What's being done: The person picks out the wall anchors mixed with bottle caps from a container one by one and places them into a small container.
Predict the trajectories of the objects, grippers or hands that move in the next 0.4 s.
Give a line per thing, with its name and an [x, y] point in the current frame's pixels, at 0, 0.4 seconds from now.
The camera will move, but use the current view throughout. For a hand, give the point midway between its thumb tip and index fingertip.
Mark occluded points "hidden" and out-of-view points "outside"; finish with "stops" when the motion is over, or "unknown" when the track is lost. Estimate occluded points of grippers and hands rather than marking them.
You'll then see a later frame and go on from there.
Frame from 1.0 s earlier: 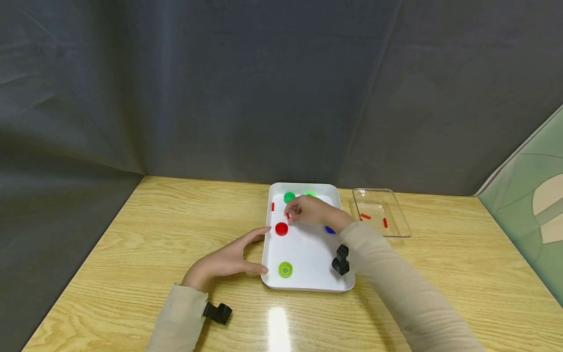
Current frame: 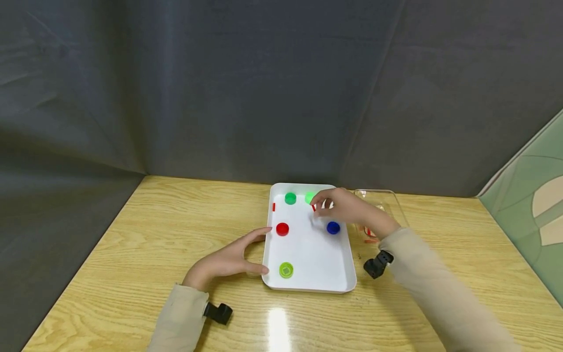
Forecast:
small red wall anchor: [314, 207] [334, 205]
right hand: [320, 211] [340, 209]

